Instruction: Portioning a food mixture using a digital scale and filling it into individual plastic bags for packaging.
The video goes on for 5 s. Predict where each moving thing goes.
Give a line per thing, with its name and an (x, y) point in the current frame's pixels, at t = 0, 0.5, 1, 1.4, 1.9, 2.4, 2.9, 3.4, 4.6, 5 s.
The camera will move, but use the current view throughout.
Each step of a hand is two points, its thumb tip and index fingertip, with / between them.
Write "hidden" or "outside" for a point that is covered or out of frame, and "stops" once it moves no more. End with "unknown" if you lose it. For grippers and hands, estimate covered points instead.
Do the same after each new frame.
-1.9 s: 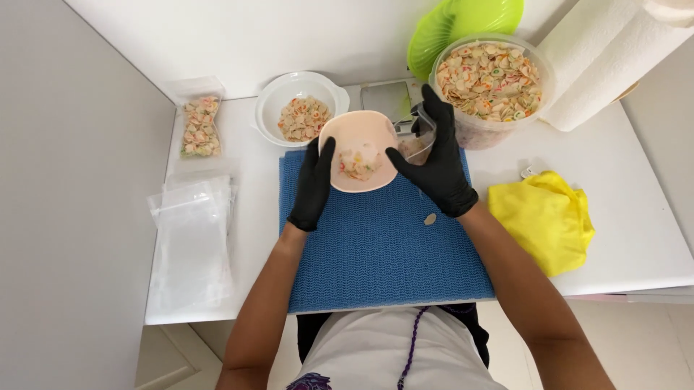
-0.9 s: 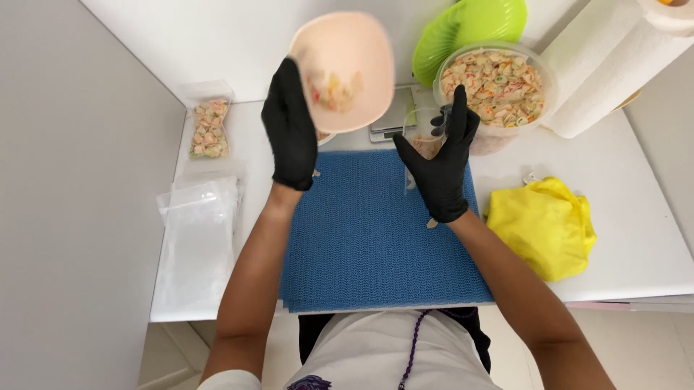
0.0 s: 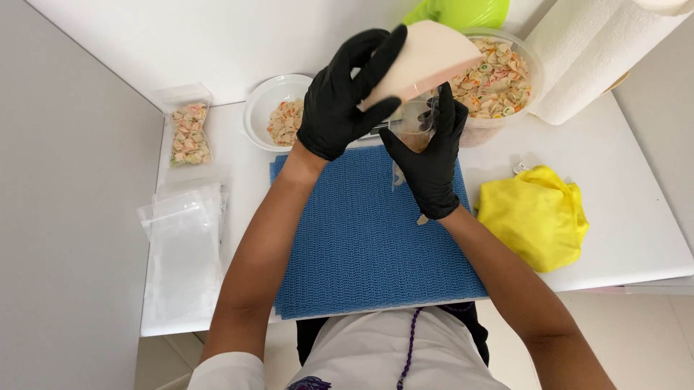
pink plastic bowl: (423, 62) (429, 92) (354, 52) (353, 150) (349, 166) (346, 159) (346, 145) (373, 85) (367, 86) (367, 86)
clear zip bag of food mixture: (413, 132) (412, 148) (414, 137) (427, 139) (415, 137) (412, 138) (425, 128) (427, 129) (421, 132) (402, 143)
left hand: (402, 96)/(394, 35) (403, 155)/(399, 80) (325, 101)/(315, 53) (319, 138)/(323, 130) (325, 144)/(310, 157) (319, 145)/(317, 136) (317, 160)/(321, 135) (346, 98)/(359, 79) (368, 148)/(360, 134) (369, 147)/(354, 107)
right hand: (386, 130)/(445, 87) (386, 140)/(452, 102) (376, 133)/(438, 87) (423, 105)/(482, 75) (420, 117)/(434, 84) (415, 123)/(427, 83) (439, 99)/(460, 73) (440, 101)/(460, 74) (431, 106)/(453, 75) (400, 130)/(425, 91)

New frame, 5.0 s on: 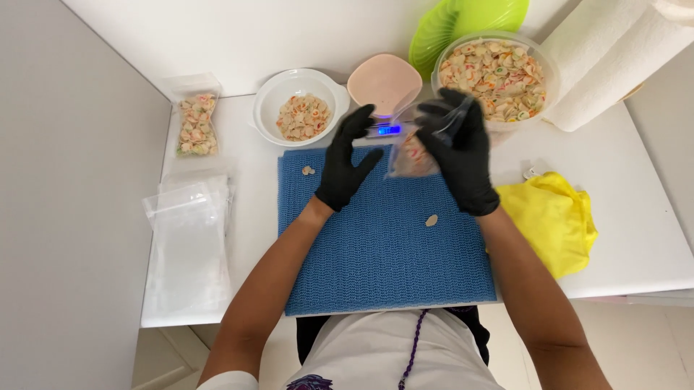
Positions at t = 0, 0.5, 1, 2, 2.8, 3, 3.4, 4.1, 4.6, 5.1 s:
clear zip bag of food mixture: (416, 144) (382, 156) (376, 154) (380, 156) (381, 166) (382, 166) (367, 152) (334, 144) (344, 166) (215, 103)
left hand: (383, 147)/(371, 105) (364, 137)/(358, 127) (355, 133)/(348, 126) (365, 138)/(361, 130) (380, 154)/(379, 144) (381, 154)/(378, 144) (342, 132)/(341, 127) (308, 110)/(299, 102) (336, 151)/(291, 122) (244, 95)/(142, 52)
right hand: (416, 131)/(443, 93) (403, 134)/(415, 120) (399, 130)/(414, 133) (396, 138)/(406, 129) (386, 151)/(392, 140) (386, 149)/(392, 138) (402, 144)/(419, 133) (353, 202)/(373, 190) (352, 136)/(353, 127) (354, 134)/(354, 94)

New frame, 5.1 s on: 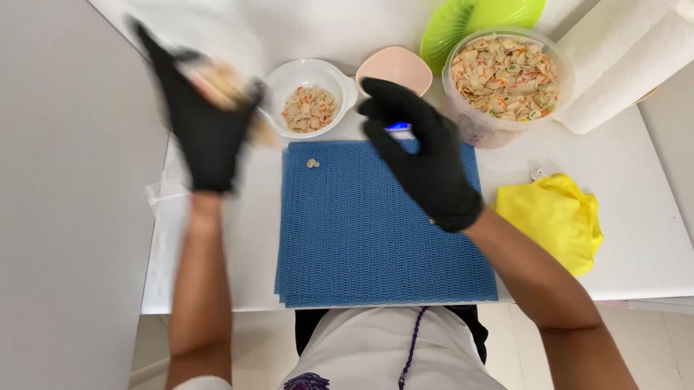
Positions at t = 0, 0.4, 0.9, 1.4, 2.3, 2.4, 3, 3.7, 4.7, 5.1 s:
clear zip bag of food mixture: (222, 89) (218, 83) (227, 111) stops
handful of food mixture: hidden hidden hidden hidden hidden hidden hidden (507, 79) (522, 27) (416, 0)
left hand: (252, 82)/(150, 32) (244, 96)/(170, 50) (246, 97)/(183, 67) (344, 145)/(328, 116) (428, 209)/(404, 210) (429, 209)/(405, 210) (379, 104)/(387, 104) (430, 176)/(412, 178) stops
right hand: (365, 126)/(368, 84) (398, 136)/(393, 124) (395, 139)/(391, 133) (451, 91)/(456, 83) (485, 107)/(497, 68) (486, 105)/(497, 70) (480, 109)/(488, 69) (496, 92)/(507, 52) (506, 49)/(529, 5) (407, 26)/(408, 5)

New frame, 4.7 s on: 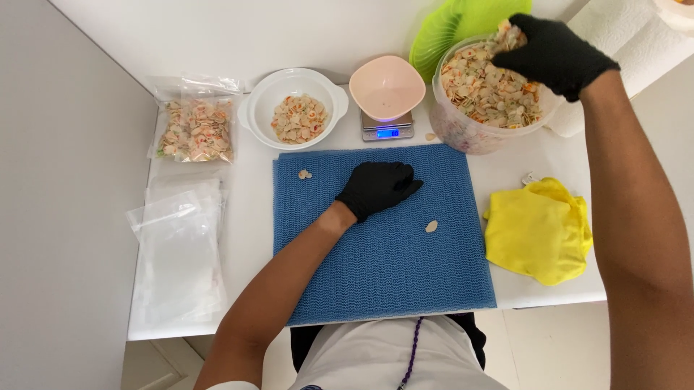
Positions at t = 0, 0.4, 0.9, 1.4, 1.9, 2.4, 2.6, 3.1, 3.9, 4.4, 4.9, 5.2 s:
handful of food mixture: (506, 38) (404, 12) (381, 88) (383, 93) (383, 93) (383, 93) (383, 93) (383, 93) (383, 93) hidden hidden hidden
handful of food mixture: hidden hidden hidden hidden hidden hidden (478, 76) (493, 60) (484, 32) (377, 58) hidden hidden
right hand: (492, 59)/(512, 16) (395, 38)/(395, 17) (372, 69)/(372, 59) (446, 46)/(447, 35) (455, 103)/(459, 59) (456, 102)/(463, 67) (465, 87)/(469, 65) (480, 67)/(485, 65) (466, 37)/(473, 41) (367, 59)/(373, 59) (454, 43)/(449, 32) (499, 90)/(509, 78)

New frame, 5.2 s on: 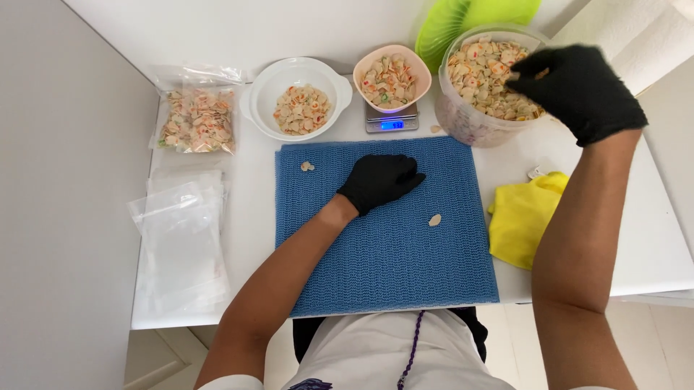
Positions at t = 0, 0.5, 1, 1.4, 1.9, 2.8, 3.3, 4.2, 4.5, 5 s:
right hand: (508, 82)/(518, 70) (497, 104)/(498, 90) (495, 114)/(501, 94) (499, 96)/(503, 77) (501, 99)/(500, 87) (498, 86)/(496, 72) (485, 94)/(481, 86) (465, 47)/(467, 37) (454, 82)/(466, 47) (478, 72)/(484, 56)

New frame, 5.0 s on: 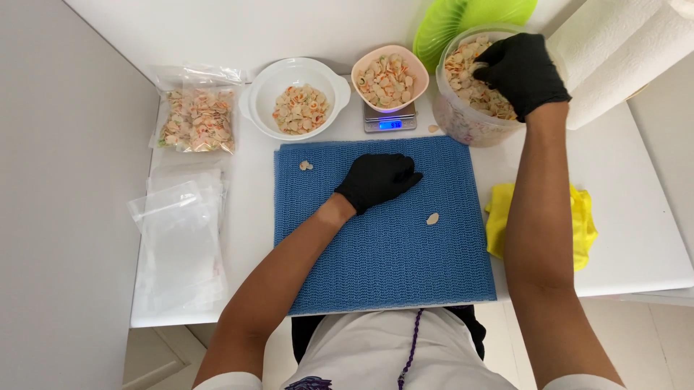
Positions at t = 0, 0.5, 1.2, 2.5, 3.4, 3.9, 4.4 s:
left hand: (420, 178)/(406, 180) (421, 177)/(406, 180) (420, 176)/(407, 178) (421, 179)/(409, 180) (418, 177)/(403, 180) (392, 144)/(390, 137) (379, 144)/(372, 126)
right hand: (476, 73)/(481, 57) (491, 77)/(497, 66) (489, 63)/(507, 34) (373, 29)/(367, 33) (415, 27)/(418, 9) (422, 27)/(419, 15) (407, 37)/(404, 22)

